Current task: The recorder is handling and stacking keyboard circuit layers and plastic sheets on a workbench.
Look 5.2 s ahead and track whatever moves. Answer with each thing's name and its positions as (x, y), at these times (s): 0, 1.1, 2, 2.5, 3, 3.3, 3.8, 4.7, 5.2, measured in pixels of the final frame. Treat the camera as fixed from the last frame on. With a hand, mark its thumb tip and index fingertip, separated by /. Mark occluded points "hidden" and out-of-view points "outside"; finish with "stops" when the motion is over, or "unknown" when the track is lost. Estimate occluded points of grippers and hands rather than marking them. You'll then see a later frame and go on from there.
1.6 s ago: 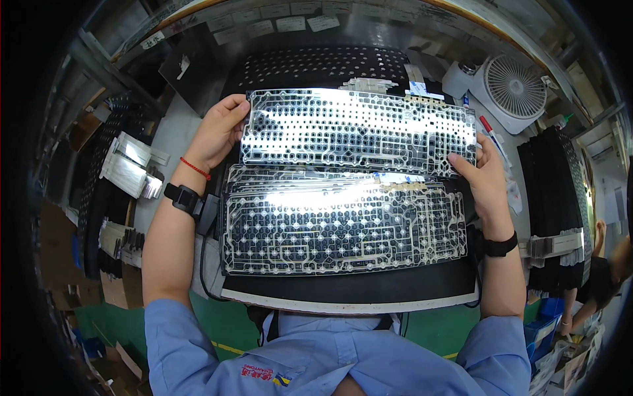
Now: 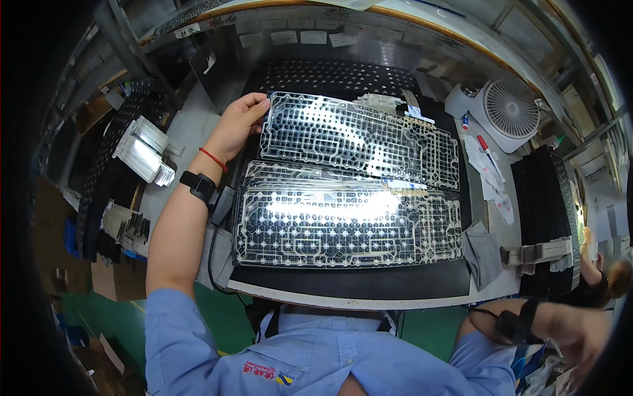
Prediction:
keyboard circuit sheet with black backing: (361, 139) (369, 133) (337, 79) (337, 79) (337, 79) (337, 79) hidden hidden hidden
keyboard circuit sheet with black backing: (350, 228) (350, 228) (356, 221) (370, 161) (368, 133) (372, 133) (371, 121) (338, 78) (338, 78)
keyboard circuit sheet with black backing: hidden hidden hidden (348, 229) (348, 229) (348, 229) (348, 229) (359, 210) (364, 169)
left hand: (268, 102)/(275, 103) (269, 107)/(273, 110) (259, 99)/(270, 100) (278, 116)/(284, 125) (265, 101)/(271, 106) (258, 95)/(268, 99) (261, 100)/(267, 103) (266, 102)/(281, 109) (276, 116)/(285, 117)

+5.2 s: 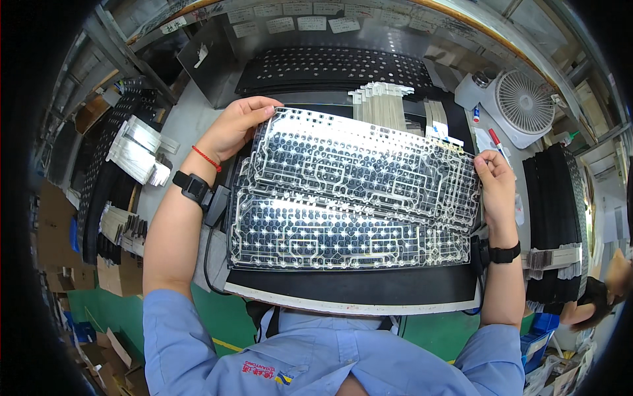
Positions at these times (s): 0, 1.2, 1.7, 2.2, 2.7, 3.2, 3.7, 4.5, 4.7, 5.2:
keyboard circuit sheet with black backing: (368, 164) (381, 111) (375, 120) (339, 65) (339, 65) (339, 65) hidden hidden hidden hidden
keyboard circuit sheet with black backing: hidden (358, 189) (358, 189) (358, 190) (369, 151) (374, 123) (376, 127) (340, 66) stops
left hand: (273, 108)/(282, 109) (251, 86)/(260, 88) (265, 96)/(267, 103) (246, 87)/(257, 85) (271, 104)/(279, 108) (259, 92)/(265, 99) (262, 92)/(272, 91) (248, 89)/(255, 84) (249, 90)/(258, 85) (252, 92)/(262, 88)
right hand: (477, 160)/(476, 158) (496, 153)/(489, 150) (485, 160)/(489, 140) (463, 168)/(459, 165) (487, 155)/(479, 154) (487, 156)/(478, 156) (483, 158)/(488, 140) (446, 197)/(453, 183) (444, 202)/(454, 184) (449, 190)/(460, 187)

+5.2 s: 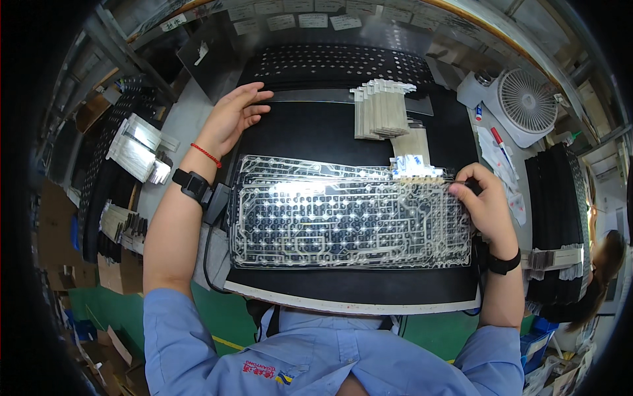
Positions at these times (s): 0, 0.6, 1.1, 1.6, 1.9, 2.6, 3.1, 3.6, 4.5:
keyboard circuit sheet with black backing: (353, 222) (372, 163) (372, 144) (369, 152) (369, 163) (366, 165) (370, 158) (368, 156) (368, 112)
left hand: (253, 89)/(263, 85) (274, 106)/(287, 109) (269, 99)/(275, 100) (270, 100)/(277, 102) (275, 104)/(281, 106) (271, 102)/(277, 104) (276, 97)/(283, 101) (274, 98)/(280, 100) (250, 85)/(256, 76)
right hand: (451, 189)/(462, 185) (479, 159)/(477, 159) (492, 153)/(485, 153) (484, 159)/(486, 140) (455, 176)/(466, 164) (488, 154)/(481, 153) (615, 215)/(616, 201) unknown

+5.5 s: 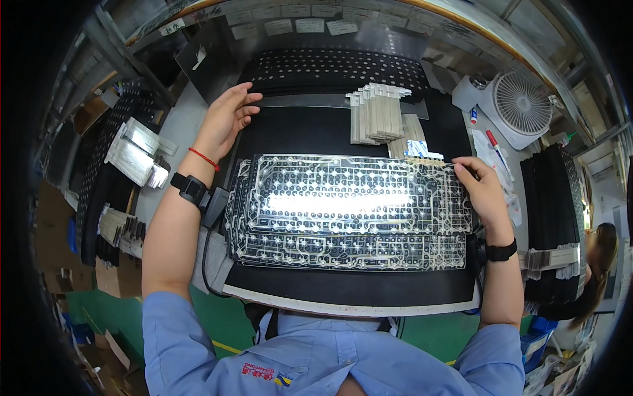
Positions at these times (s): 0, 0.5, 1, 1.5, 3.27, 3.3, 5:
keyboard circuit sheet with black backing: (361, 196) (370, 168) (366, 163) (375, 152) (339, 67) stops
keyboard circuit sheet with black backing: hidden hidden hidden (355, 192) (355, 192) (355, 192) (370, 133)
left hand: (242, 88)/(253, 85) (276, 116)/(286, 114) (270, 106)/(278, 107) (272, 108)/(281, 111) (236, 84)/(245, 81) (234, 84)/(243, 79) (260, 101)/(268, 90)
right hand: (461, 164)/(457, 164) (478, 154)/(472, 154) (475, 155)/(467, 155) (484, 153)/(476, 151) (486, 153)/(481, 143) (483, 153)/(479, 144) (480, 158)/(478, 146)

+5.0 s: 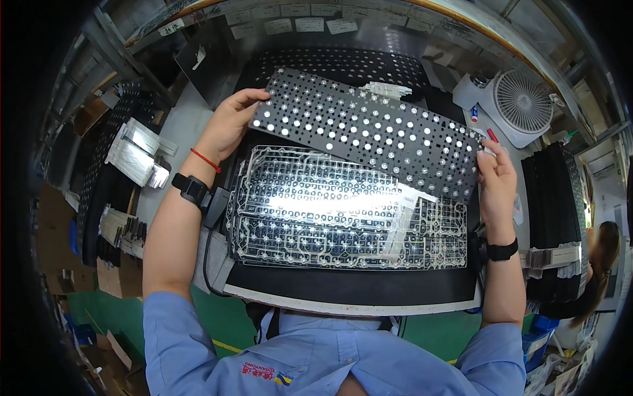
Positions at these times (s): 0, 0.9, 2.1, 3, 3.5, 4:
keyboard circuit sheet with black backing: (370, 132) (338, 64) stops
keyboard circuit sheet with black backing: (354, 190) (354, 190) (368, 121) (370, 128) (365, 135) (364, 132)
left hand: (260, 101)/(268, 90) (242, 88)/(248, 82) (260, 97)/(268, 99) (265, 101)/(271, 90) (281, 117)/(278, 100) (275, 111)/(276, 95)

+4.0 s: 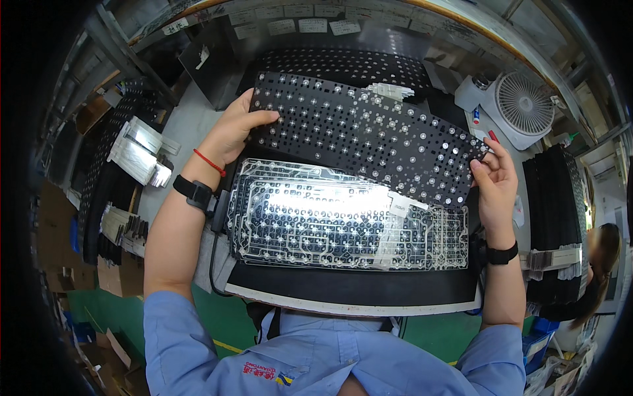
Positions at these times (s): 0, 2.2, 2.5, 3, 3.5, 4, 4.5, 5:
keyboard circuit sheet with black backing: (367, 134) (383, 144) (379, 143) (376, 125) (342, 70) stops
keyboard circuit sheet with black backing: (354, 220) (354, 220) (354, 220) (354, 220) (354, 220) (357, 222) (366, 203) (368, 144)
right hand: (474, 165)/(483, 141) (472, 160)/(476, 136) (475, 161)/(481, 135) (482, 158)/(486, 136) (448, 184)/(460, 187) (453, 182)/(463, 180) (465, 169)/(464, 174) (482, 153)/(474, 154)

